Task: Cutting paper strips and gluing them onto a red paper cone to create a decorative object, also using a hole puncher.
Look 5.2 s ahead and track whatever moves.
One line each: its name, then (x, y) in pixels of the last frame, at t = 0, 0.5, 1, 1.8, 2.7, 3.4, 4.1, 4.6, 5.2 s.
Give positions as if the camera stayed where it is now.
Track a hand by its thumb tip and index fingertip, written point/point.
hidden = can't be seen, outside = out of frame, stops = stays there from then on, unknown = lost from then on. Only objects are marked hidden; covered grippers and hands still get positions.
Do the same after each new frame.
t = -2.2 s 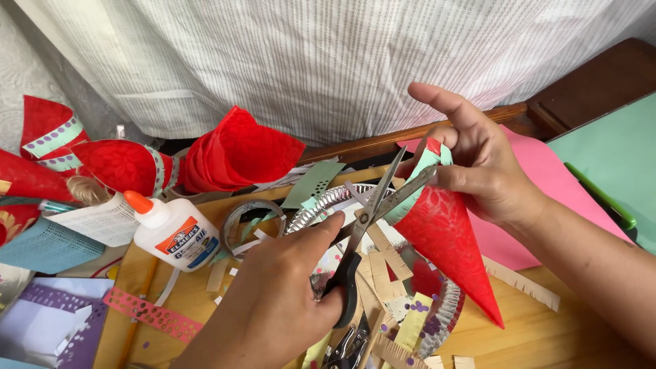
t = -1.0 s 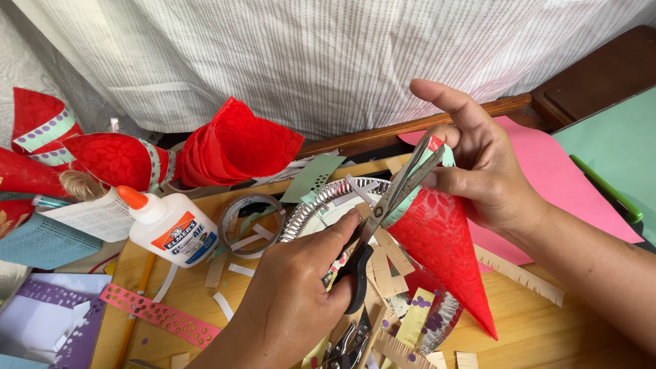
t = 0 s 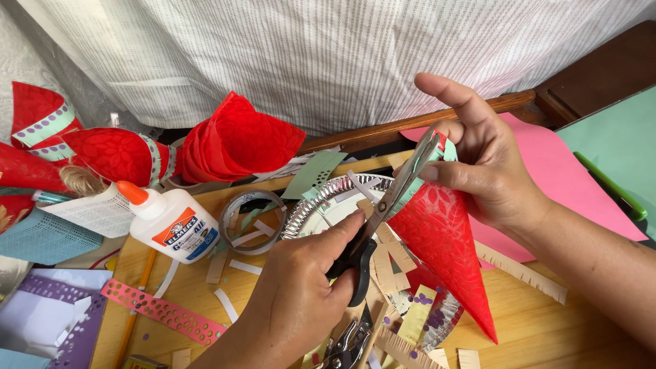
black-handled scissors: (381, 207) (320, 174) (335, 185) (323, 177) (350, 197) (362, 202) (381, 212) (381, 211) (331, 184)
red paper cone with mint fringe: (441, 234) (425, 238) (412, 249) (410, 287) (423, 294) stops
small mint green paper piece: hidden hidden hidden (356, 228) (348, 265) (408, 172) (413, 173) (411, 173) (374, 232)
left hand: (347, 266)/(363, 211) (333, 236)/(326, 189) (365, 243)/(343, 204) (349, 231)/(335, 193) (338, 267)/(349, 223) (351, 261)/(360, 194) (363, 270)/(372, 197) (358, 264)/(371, 196) (365, 241)/(344, 196)
right hand: (421, 171)/(421, 81) (406, 170)/(391, 159) (388, 205)/(366, 160) (373, 259)/(341, 161) (368, 259)/(351, 255) (414, 171)/(411, 169) (426, 175)/(422, 177) (424, 174)/(423, 181) (387, 233)/(384, 230)

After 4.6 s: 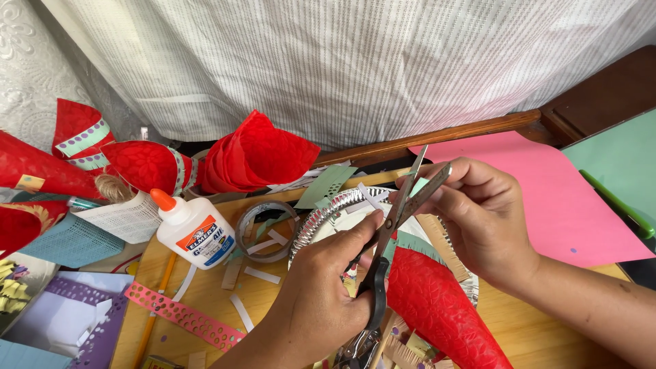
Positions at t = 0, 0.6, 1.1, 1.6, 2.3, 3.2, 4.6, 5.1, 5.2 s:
black-handled scissors: (391, 223) (343, 196) (365, 200) (390, 223) (392, 225) (391, 225) (364, 204) (357, 202) (368, 213)
small mint green paper piece: (419, 188) (384, 243) (380, 255) (423, 189) (421, 189) (419, 188) (379, 259) (381, 248) (398, 223)
left hand: (368, 274)/(381, 209) (375, 251)/(355, 208) (372, 260)/(369, 225) (364, 276)/(381, 208) (371, 275)/(382, 211) (372, 270)/(381, 213) (374, 261)/(376, 218) (372, 257)/(368, 217) (381, 267)/(366, 209)
right hand: (432, 189)/(430, 195) (396, 244)/(393, 241) (383, 261)/(379, 258) (432, 198)/(427, 203) (430, 195)/(427, 201) (430, 195)/(421, 198) (391, 258)/(382, 176) (393, 251)/(389, 252) (409, 229)/(402, 230)

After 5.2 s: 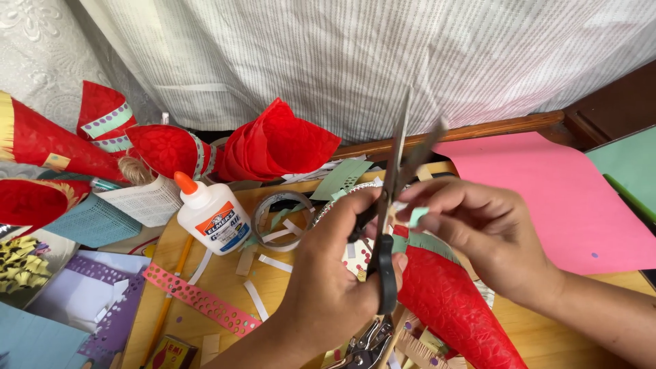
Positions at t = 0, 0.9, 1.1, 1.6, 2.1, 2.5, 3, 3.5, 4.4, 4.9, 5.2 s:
black-handled scissors: (390, 205) (386, 200) (376, 195) (381, 198) (404, 214) stops
small mint green paper piece: (418, 216) (514, 154) (452, 191) (448, 153) (440, 177) (440, 181) (442, 179) (443, 178) (444, 174) (442, 175) (439, 176)
left hand: (400, 259)/(387, 201) (369, 256)/(368, 180) (344, 246)/(350, 173) (370, 252)/(372, 183) (384, 266)/(396, 195) (388, 269)/(401, 196) (389, 267)/(402, 198) (388, 265)/(401, 202) (384, 270)/(400, 198) (384, 265)/(398, 201) (386, 265)/(398, 203)
right hand: (429, 223)/(422, 224) (524, 161)/(520, 156) (457, 198)/(459, 197) (454, 163)/(449, 160) (454, 186)/(443, 189) (454, 189)/(451, 190) (453, 186)/(450, 191) (453, 186)/(443, 187) (456, 183)/(453, 183) (452, 185)/(446, 184) (451, 186)/(446, 184)

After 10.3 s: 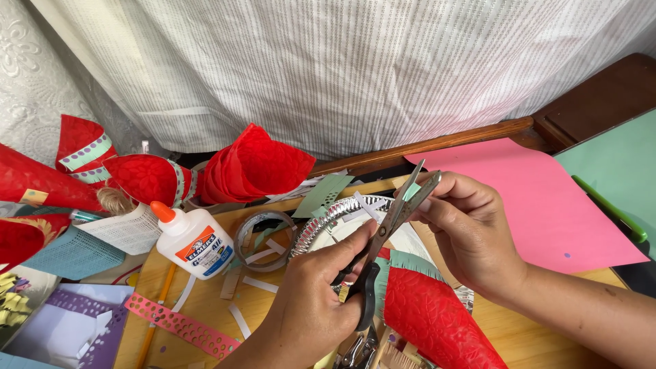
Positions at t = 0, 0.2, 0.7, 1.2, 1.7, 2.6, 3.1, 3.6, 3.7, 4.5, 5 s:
right hand: (420, 204)/(411, 203) (419, 204)/(416, 206) (420, 202)/(416, 200) (416, 205)/(415, 207) (418, 203)/(417, 203) (418, 193)/(417, 191) (419, 195)/(418, 190) (424, 192)/(424, 194) (424, 194)/(422, 193) (419, 197)/(416, 195) (413, 198)/(417, 207)

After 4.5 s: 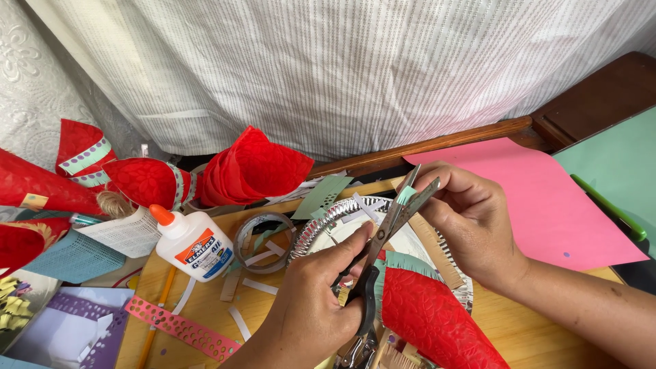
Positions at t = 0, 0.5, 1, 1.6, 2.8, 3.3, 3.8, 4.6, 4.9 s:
black-handled scissors: (381, 235) (380, 232) (378, 233) (379, 232) (374, 228) (373, 228) (372, 228) (381, 240) (367, 231)
small mint green paper piece: (406, 195) (403, 199) (406, 192) (402, 194) (397, 192) (400, 192) (396, 189) (410, 203) (423, 169)
left hand: (361, 289)/(372, 219) (362, 287)/(373, 222) (361, 291)/(369, 219) (363, 284)/(373, 223) (362, 282)/(373, 221) (361, 280)/(370, 221) (363, 280)/(368, 222) (341, 287)/(364, 223) (348, 289)/(361, 221)
right hand: (417, 196)/(413, 195) (411, 198)/(414, 206) (417, 194)/(415, 200) (411, 199)/(411, 202) (408, 196)/(404, 198) (406, 196)/(401, 198) (405, 197)/(400, 197) (412, 209)/(407, 200) (431, 172)/(427, 166)

